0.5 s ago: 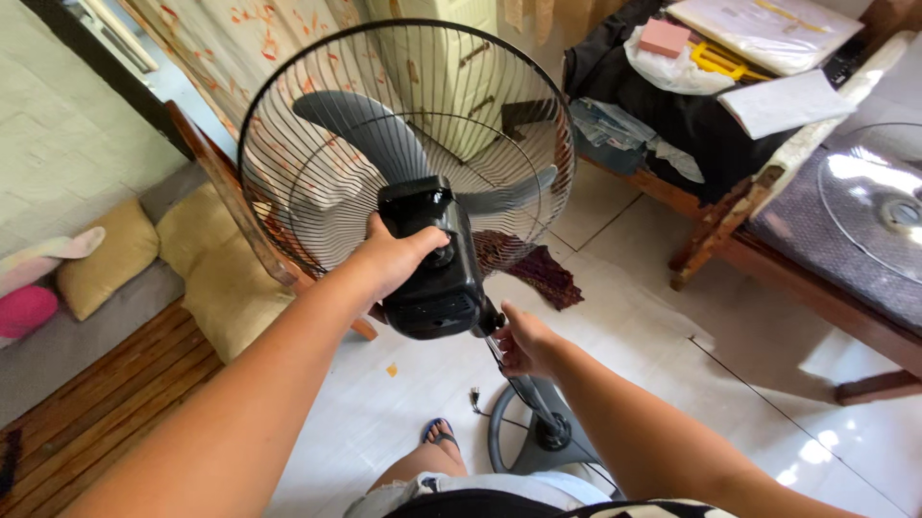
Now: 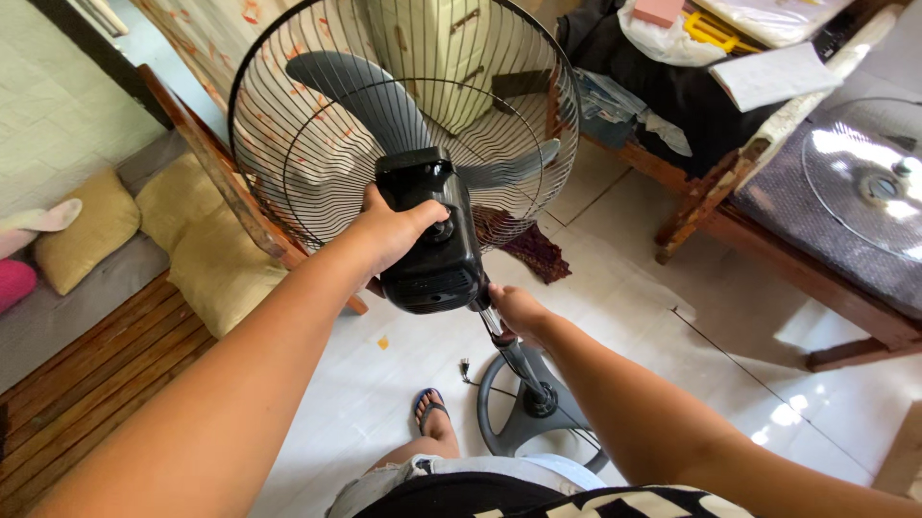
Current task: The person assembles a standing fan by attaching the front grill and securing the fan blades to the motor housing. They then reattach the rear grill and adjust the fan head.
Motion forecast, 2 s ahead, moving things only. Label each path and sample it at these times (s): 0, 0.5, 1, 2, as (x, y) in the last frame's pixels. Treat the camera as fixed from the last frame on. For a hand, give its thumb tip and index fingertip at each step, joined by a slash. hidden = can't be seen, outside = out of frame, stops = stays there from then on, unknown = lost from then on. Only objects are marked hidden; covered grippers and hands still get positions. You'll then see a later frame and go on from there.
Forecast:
black standing fan: (428, 233) (436, 243) (443, 248) (483, 278)
small black tilt knob: (488, 295) (498, 302) (504, 305) (520, 325)
left hand: (444, 212)/(384, 191) (453, 223)/(389, 194) (463, 232)/(398, 198) (507, 271)/(425, 207)
right hand: (489, 286)/(493, 307) (507, 284)/(496, 314) (506, 286)/(502, 310) (523, 323)/(527, 322)

